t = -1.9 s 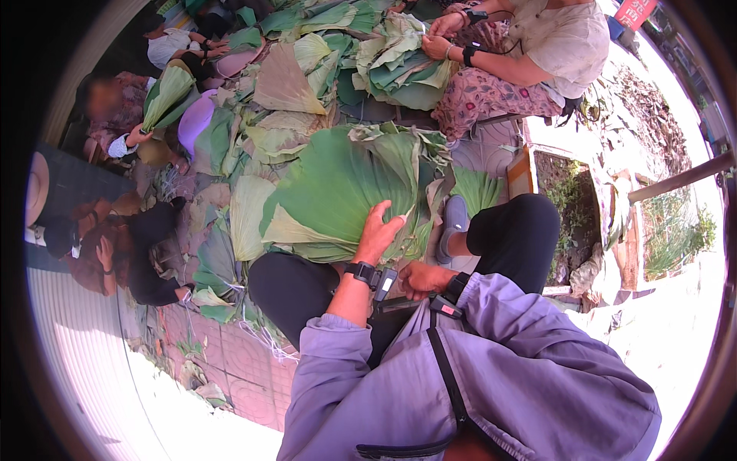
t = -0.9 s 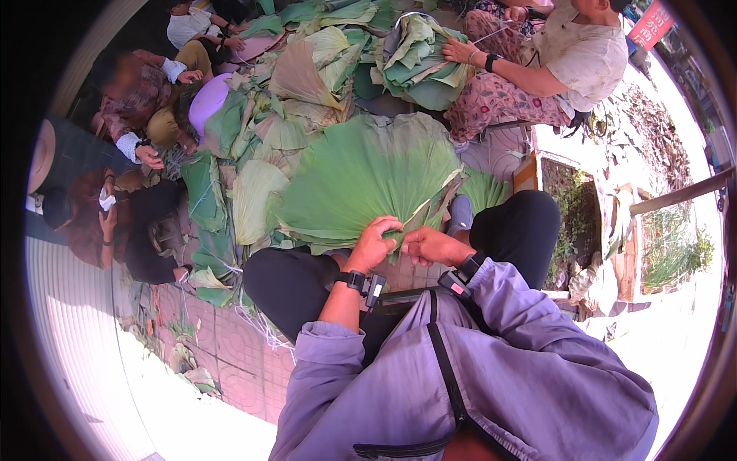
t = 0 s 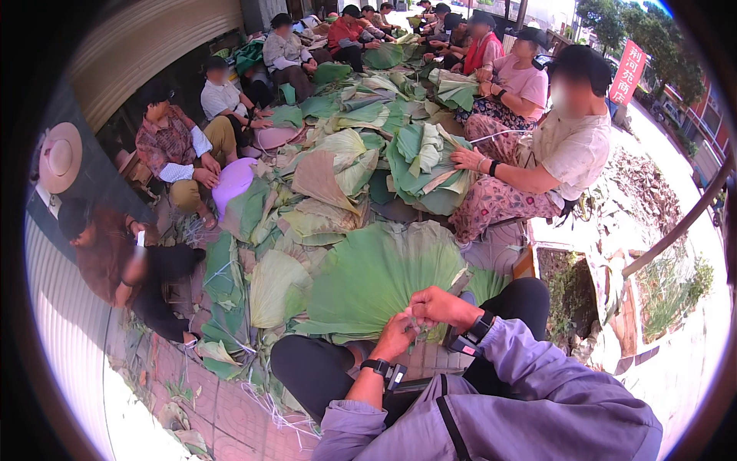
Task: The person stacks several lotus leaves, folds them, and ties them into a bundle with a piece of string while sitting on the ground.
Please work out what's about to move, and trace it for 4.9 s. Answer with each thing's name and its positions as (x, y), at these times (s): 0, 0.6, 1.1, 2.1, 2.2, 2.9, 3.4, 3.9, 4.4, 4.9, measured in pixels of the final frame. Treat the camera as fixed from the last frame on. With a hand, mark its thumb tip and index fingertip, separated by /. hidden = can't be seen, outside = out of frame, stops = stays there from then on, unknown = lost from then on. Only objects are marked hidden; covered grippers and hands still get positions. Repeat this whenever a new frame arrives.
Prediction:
white string: hidden (395, 300) (389, 299) (390, 300) (393, 300) (401, 299) (406, 297) (425, 309) (416, 303) (352, 179)
left hand: (417, 332)/(418, 322) (415, 328)/(411, 327) (415, 329)/(410, 328) (416, 332)/(412, 330) (418, 333)/(414, 331) (424, 339)/(421, 335) (425, 340)/(423, 338) (431, 339)/(429, 334) (430, 337)/(428, 334) (426, 327)/(423, 327)
right hand: (408, 310)/(414, 318) (422, 247)/(423, 257) (445, 168)/(437, 180) (366, 209)/(370, 209) (368, 215)/(373, 212) (383, 255)/(391, 252) (374, 253)/(385, 253) (388, 272)/(383, 276) (364, 236)/(363, 235) (367, 210)/(371, 214)

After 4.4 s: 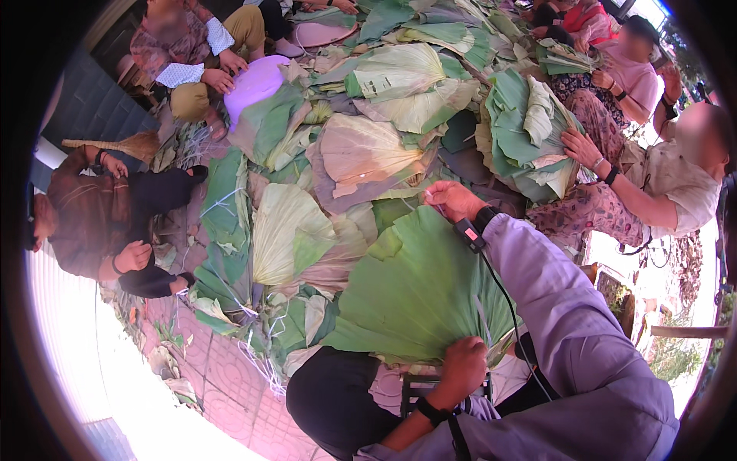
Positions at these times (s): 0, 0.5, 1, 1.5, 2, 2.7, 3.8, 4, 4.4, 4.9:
white string: (481, 317) (441, 120) (474, 276) (459, 286) (458, 289) (448, 281) (447, 281) (447, 283) (447, 287) (450, 290)
left hand: (483, 358)/(482, 354) (481, 343)/(476, 341) (468, 321)/(463, 326) (457, 320)/(459, 321) (462, 319)/(459, 319) (449, 315)/(443, 310) (445, 310)/(439, 307) (447, 312)/(443, 309) (439, 311)/(439, 307) (437, 305)/(414, 284)
right hand: (427, 197)/(425, 194) (456, 175)/(458, 182) (478, 310)/(480, 304) (459, 349)/(465, 339) (453, 358)/(460, 349) (446, 352)/(450, 344) (448, 356)/(454, 347) (448, 356)/(456, 347) (457, 350)/(458, 344) (459, 355)/(464, 347)

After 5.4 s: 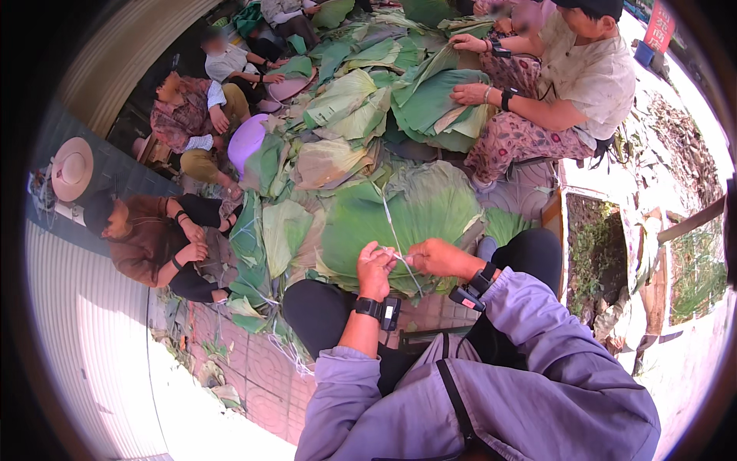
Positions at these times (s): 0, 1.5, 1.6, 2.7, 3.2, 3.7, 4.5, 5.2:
left hand: (387, 250)/(375, 241) (401, 254)/(400, 251) (401, 254)/(400, 251) (403, 264)/(409, 252) (412, 266)/(414, 262) (408, 261)/(407, 257) (411, 263)/(411, 261) (418, 273)/(420, 274)
right hand: (408, 261)/(415, 263) (411, 268)/(409, 263) (410, 267)/(409, 263) (406, 260)/(407, 261) (410, 259)/(412, 258) (425, 279)/(423, 275) (428, 283)/(428, 279) (415, 267)/(418, 261)

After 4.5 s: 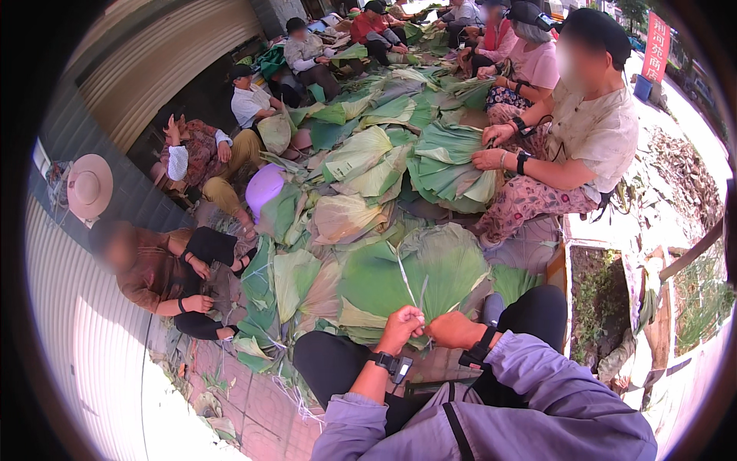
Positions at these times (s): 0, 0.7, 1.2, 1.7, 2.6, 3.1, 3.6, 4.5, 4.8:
right hand: (438, 337)/(438, 334) (426, 322)/(429, 317) (428, 322)/(429, 316) (430, 323)/(431, 323) (427, 331)/(425, 334) (424, 328)/(426, 330) stops

